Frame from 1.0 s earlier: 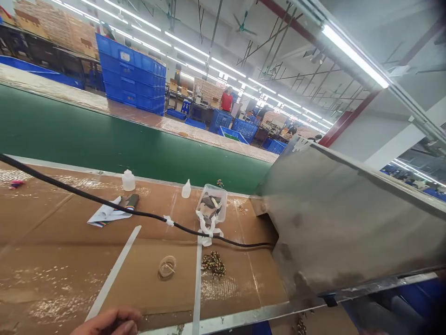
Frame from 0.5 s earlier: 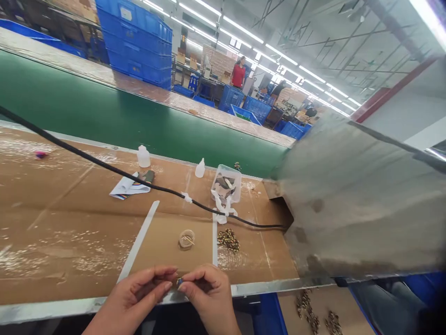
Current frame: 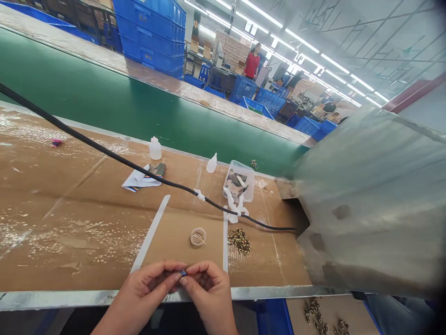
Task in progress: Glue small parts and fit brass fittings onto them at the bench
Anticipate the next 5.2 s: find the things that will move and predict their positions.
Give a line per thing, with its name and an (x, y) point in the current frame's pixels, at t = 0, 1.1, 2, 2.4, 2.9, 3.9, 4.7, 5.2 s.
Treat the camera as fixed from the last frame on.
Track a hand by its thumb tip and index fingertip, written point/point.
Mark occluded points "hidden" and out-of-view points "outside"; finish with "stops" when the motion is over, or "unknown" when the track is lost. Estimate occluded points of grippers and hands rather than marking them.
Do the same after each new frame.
small dark blue part: (183, 273) (180, 261) (187, 270) (185, 263) (183, 258) stops
wooden toothpick: (200, 238) (200, 238) (200, 238) (200, 238) (201, 240) (208, 240) (194, 255) (206, 237)
left hand: (181, 279)/(186, 270) (176, 265)/(184, 261) (185, 277)/(191, 268) (183, 269)/(188, 267) (186, 260)/(185, 259) (185, 256)/(185, 253) (183, 261)/(185, 257) (182, 262)/(185, 256)
right hand: (181, 279)/(186, 276) (210, 252)/(208, 252) (193, 271)/(190, 273) (202, 265)/(200, 265) (206, 247)/(202, 241) (219, 239)/(215, 245) (207, 259)/(202, 261) (216, 240)/(211, 240)

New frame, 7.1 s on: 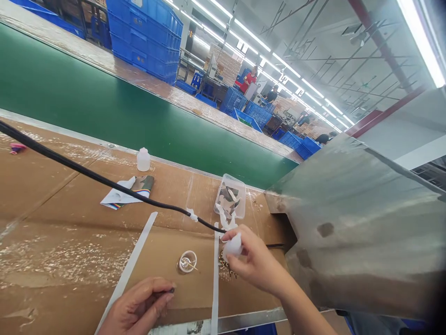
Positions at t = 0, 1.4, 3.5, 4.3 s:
small white glue bottle with pointed nozzle: (233, 247) (204, 259) (203, 178) (202, 181)
right hand: (233, 255)/(223, 240) (216, 259)/(210, 264) (199, 180)/(204, 176) (214, 252)/(210, 251)

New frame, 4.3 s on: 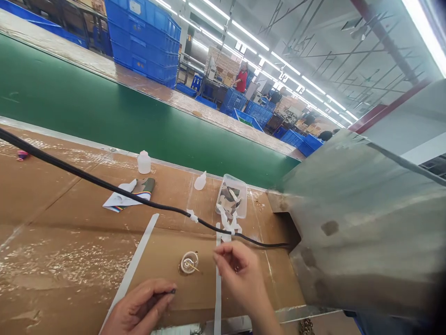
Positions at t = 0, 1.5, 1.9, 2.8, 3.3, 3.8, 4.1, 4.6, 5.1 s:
small dark blue part: hidden (174, 282) (175, 283) (175, 283) (173, 283) (177, 304) (177, 306) (178, 305) (172, 287)
wooden toothpick: (195, 268) (189, 279) (188, 280) (199, 266) (196, 263) (190, 288) (190, 290) (190, 293) (196, 264)
right hand: (214, 252)/(210, 252) (206, 272)/(202, 282) (202, 275)/(198, 282) (208, 265)/(206, 273) (207, 260)/(205, 266) (203, 268)/(203, 277) (201, 270)/(202, 280) (201, 273)/(204, 282) (206, 263)/(204, 268)

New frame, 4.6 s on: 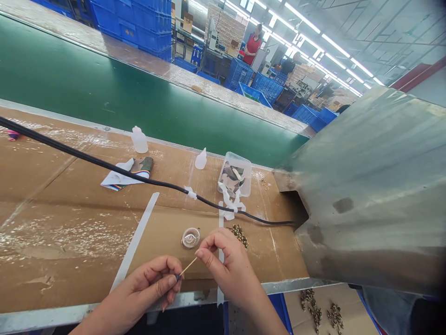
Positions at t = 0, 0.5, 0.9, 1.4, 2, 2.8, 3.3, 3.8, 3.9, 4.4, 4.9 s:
small dark blue part: (178, 276) (172, 260) (173, 259) (174, 258) (173, 260) (173, 259) (179, 262) (184, 266) stops
wooden toothpick: (189, 266) (195, 240) (194, 241) (190, 255) (187, 257) (194, 247) (194, 242) stops
left hand: (178, 274)/(180, 280) (171, 260)/(174, 258) (171, 259)/(173, 256) (173, 261)/(171, 258) stops
right hand: (199, 248)/(202, 256) (205, 239)/(203, 244) (202, 241)/(199, 246) (208, 248)/(206, 259) (204, 250)/(202, 261) (211, 246)/(207, 253) (211, 247)/(210, 241) (240, 250)/(234, 251) (236, 249)/(229, 248) (235, 252)/(227, 246) (231, 252)/(225, 249)

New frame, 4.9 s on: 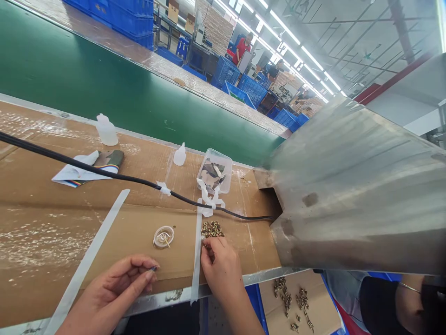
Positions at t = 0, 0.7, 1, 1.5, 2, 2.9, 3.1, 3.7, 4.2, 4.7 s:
small dark blue part: (153, 269) (153, 270) (157, 274) (158, 277) (159, 279) stops
small brass fitting: hidden hidden (175, 272) (165, 276) (163, 277) stops
left hand: (151, 275)/(154, 267) (154, 273)/(156, 269) (155, 277)/(159, 274) (153, 280)/(161, 278) (152, 281)/(160, 279) (153, 285)/(162, 287) (154, 282)/(161, 287) (153, 284)/(159, 289) (151, 282)/(160, 283) (152, 284)/(159, 289)
right hand: (208, 250)/(202, 248) (207, 256)/(196, 254) (178, 273)/(179, 267) (168, 276)/(173, 273) (167, 277)/(169, 278) (169, 282)/(168, 287) (168, 281)/(165, 288) (165, 281)/(165, 285) (168, 277)/(165, 287) (166, 279)/(163, 291)

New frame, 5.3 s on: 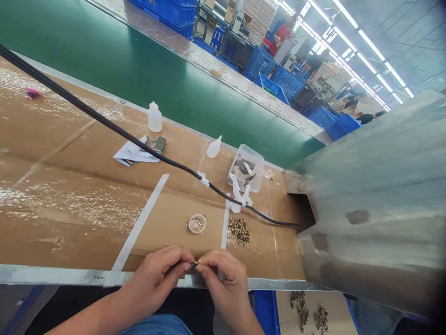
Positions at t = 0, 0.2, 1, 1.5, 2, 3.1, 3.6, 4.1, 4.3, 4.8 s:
right hand: (199, 265)/(195, 275) (199, 265)/(195, 274) (200, 265)/(196, 273) (200, 266)/(196, 274) (205, 264)/(199, 270) (204, 263)/(197, 270) (204, 264)/(197, 268) (203, 265)/(195, 269) (203, 263)/(197, 268) (204, 275)/(196, 272)

